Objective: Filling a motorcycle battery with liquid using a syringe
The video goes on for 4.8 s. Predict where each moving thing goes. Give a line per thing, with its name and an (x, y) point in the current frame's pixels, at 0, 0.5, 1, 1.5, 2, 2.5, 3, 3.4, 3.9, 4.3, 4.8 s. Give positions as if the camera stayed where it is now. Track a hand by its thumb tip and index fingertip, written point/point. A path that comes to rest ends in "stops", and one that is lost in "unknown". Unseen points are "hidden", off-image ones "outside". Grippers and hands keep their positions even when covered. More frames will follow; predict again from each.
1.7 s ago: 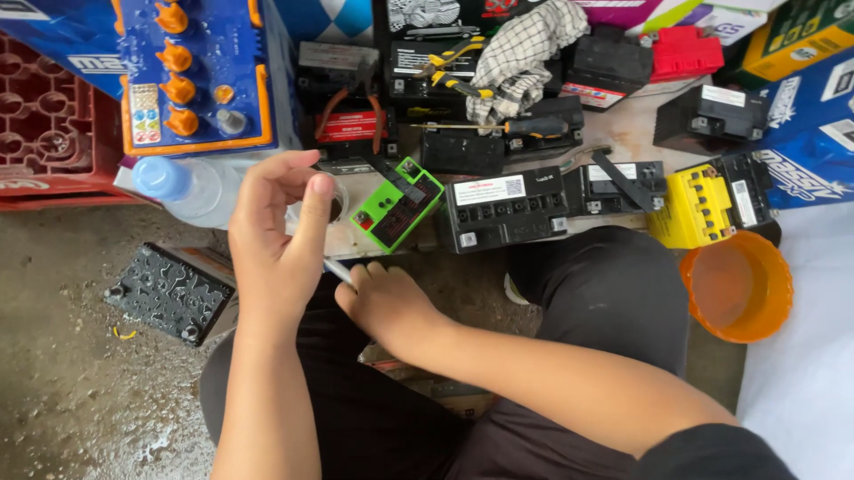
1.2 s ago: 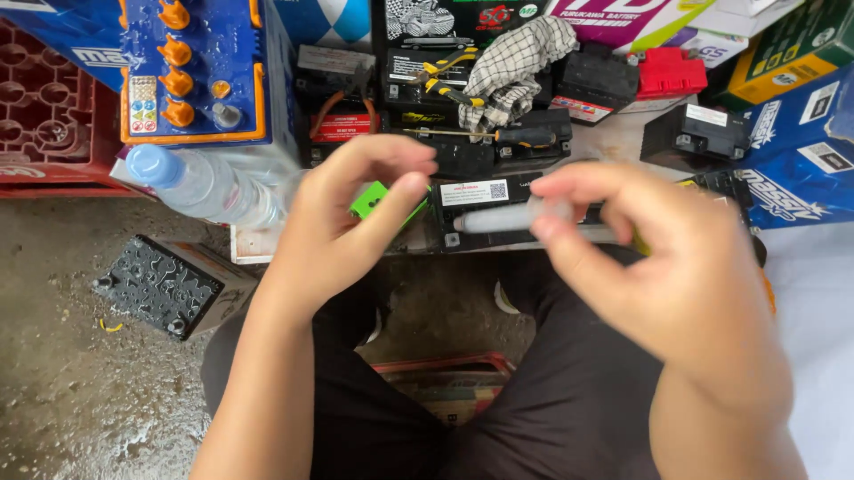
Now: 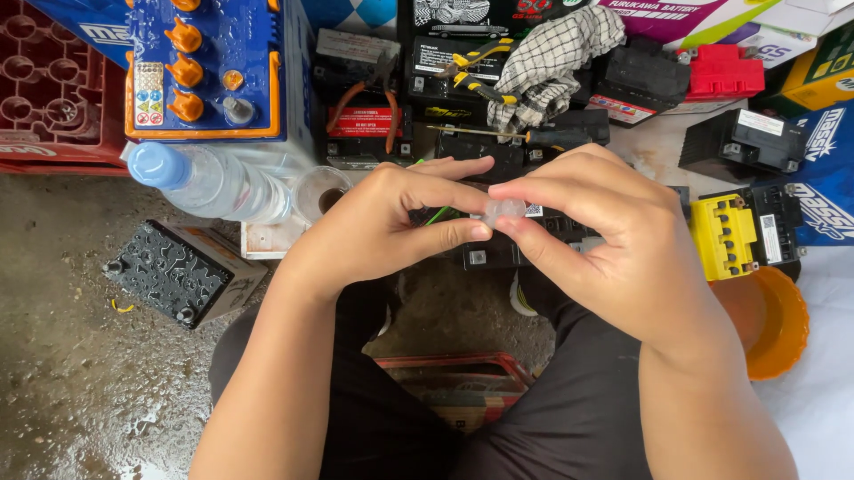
clear plastic syringe: (503, 212) (497, 221) (504, 218) (503, 217) (505, 216) (508, 215) (522, 217) (526, 215) (522, 211) (512, 221) (510, 225)
left hand: (482, 238)/(508, 214) (480, 244)/(505, 223) (493, 226)/(532, 207) (494, 221)/(525, 216) (501, 219)/(516, 226) (498, 217)/(534, 213) (505, 217)/(537, 228) (505, 218)/(531, 232) (500, 215)/(525, 232) (495, 221)/(523, 232) (496, 222)/(526, 221)
right hand: (501, 217)/(496, 194) (495, 227)/(492, 211) (505, 226)/(497, 201) (503, 225)/(498, 203) (507, 225)/(501, 204) (509, 226)/(492, 206) (530, 219)/(522, 208) (542, 206)/(543, 199) (535, 195)/(524, 152) (536, 207)/(524, 178) (519, 236)/(499, 202)

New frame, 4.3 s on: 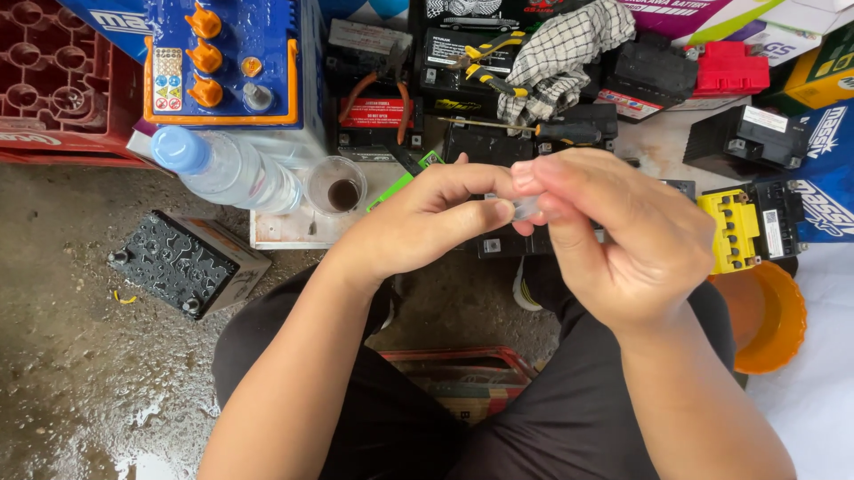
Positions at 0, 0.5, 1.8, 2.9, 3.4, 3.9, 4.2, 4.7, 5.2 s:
clear plastic syringe: (524, 208) (521, 213) (517, 197) (522, 192) (523, 194) (588, 151) (579, 164) (582, 192) (569, 174)
left hand: (506, 209)/(533, 220) (506, 210)/(536, 210) (510, 224)/(523, 208) (509, 223)/(526, 190) (511, 221)/(522, 193) (494, 213)/(506, 128) (480, 169)/(492, 126) (521, 233)/(538, 165) (539, 248)/(564, 163)
right hand: (550, 193)/(539, 164) (533, 222)/(512, 188) (526, 192)/(543, 148) (538, 177)/(544, 142) (532, 195)/(535, 138) (562, 185)/(685, 51) (560, 189)/(667, 52) (555, 222)/(653, 113) (550, 196)/(606, 115)

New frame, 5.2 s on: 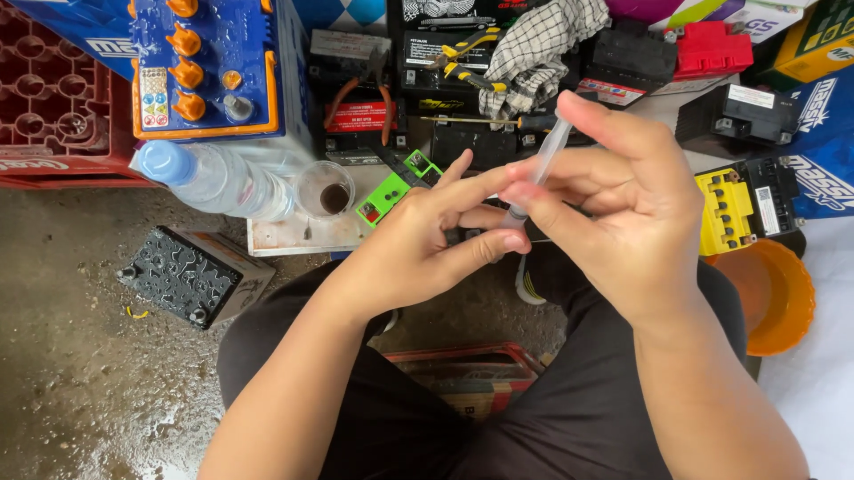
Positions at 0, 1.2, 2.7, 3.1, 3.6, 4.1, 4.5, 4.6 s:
clear plastic syringe: (539, 171) (526, 206) (797, 381) (783, 345) (737, 316) (732, 318) (716, 314) (715, 315)
left hand: (516, 245)/(534, 160) (515, 232)/(540, 224) (772, 407)/(850, 395) (775, 373)/(779, 345) (727, 329)/(724, 322) (729, 330)/(720, 322) (718, 327)/(713, 321) (717, 326)/(714, 322)
right hand: (522, 193)/(568, 110) (566, 199)/(548, 183) (772, 383)/(750, 363) (771, 335)/(746, 325) (746, 338)/(759, 323) (740, 312)/(710, 311) (715, 309)/(690, 307) (714, 311)/(689, 309)

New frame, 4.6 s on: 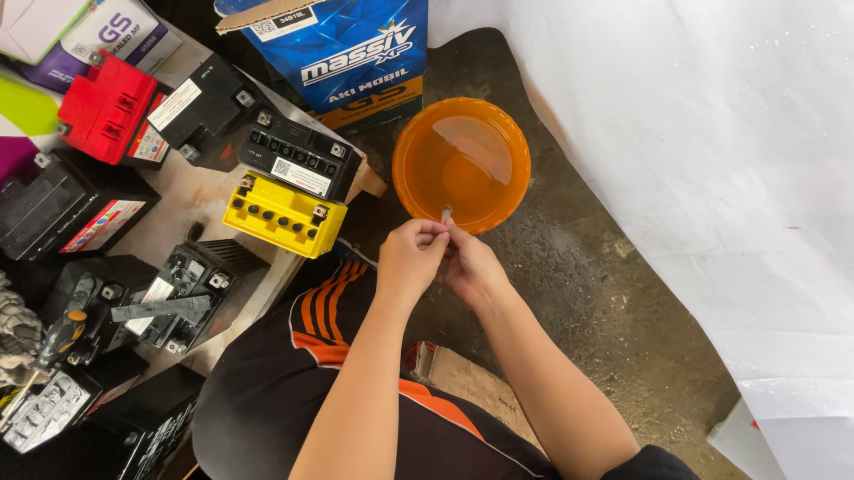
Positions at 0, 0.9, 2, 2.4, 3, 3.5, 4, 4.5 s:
clear plastic syringe: (446, 220) (442, 217) (443, 221) (438, 221) (421, 288) outside outside outside
left hand: (445, 238)/(447, 231) (441, 241)/(443, 233) (438, 252)/(438, 244) (436, 258)/(436, 249) (420, 297)/(428, 264) outside outside outside
right hand: (446, 213)/(433, 230) (444, 208)/(429, 214) (447, 208)/(438, 211) (448, 202)/(432, 208) (427, 302)/(403, 291) outside outside outside

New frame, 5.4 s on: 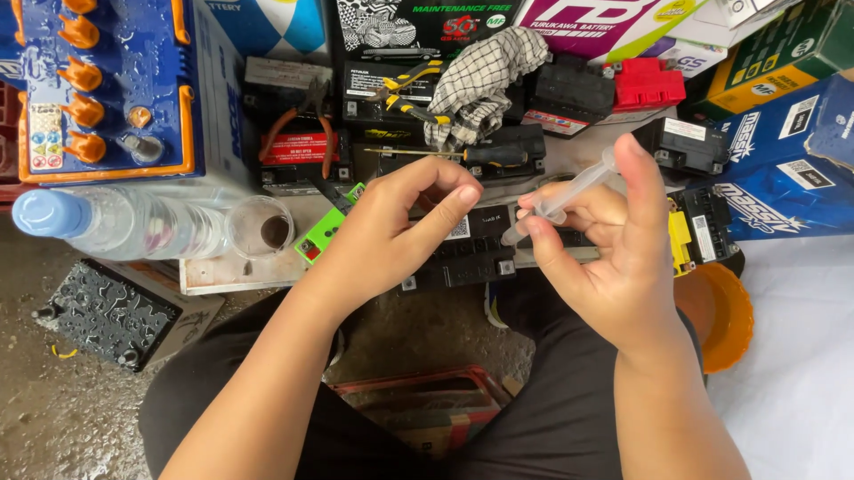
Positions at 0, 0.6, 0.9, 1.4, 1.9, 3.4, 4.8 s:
clear plastic syringe: (563, 197) (547, 226) (548, 224) (550, 228) (551, 231) (549, 233) (541, 229)
left hand: (472, 195)/(471, 205) (471, 208)/(477, 197) stops
right hand: (536, 229)/(621, 146) (529, 249)/(592, 197) (532, 245)/(597, 191) (530, 248)/(652, 199) (529, 245)/(609, 196) (529, 243)/(618, 201) (535, 239)/(581, 204)

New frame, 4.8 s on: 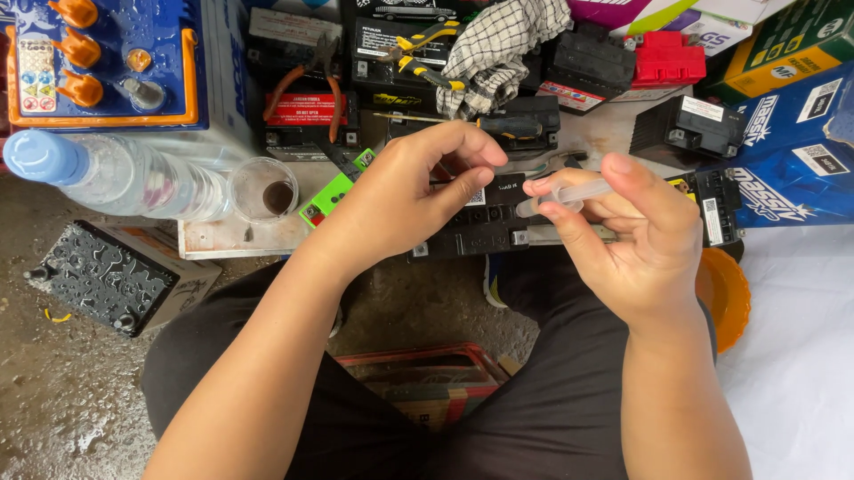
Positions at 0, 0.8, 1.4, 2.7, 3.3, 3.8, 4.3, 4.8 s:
left hand: (484, 175)/(498, 165) (485, 172)/(498, 166) (483, 174)/(497, 165) (483, 174)/(497, 167) (484, 171)/(488, 170) (481, 157)/(484, 169) stops
right hand: (555, 209)/(613, 167) (555, 206)/(603, 162) (553, 208)/(602, 165) (624, 175)/(556, 138) (616, 167)/(528, 204) (606, 157)/(531, 203) stops

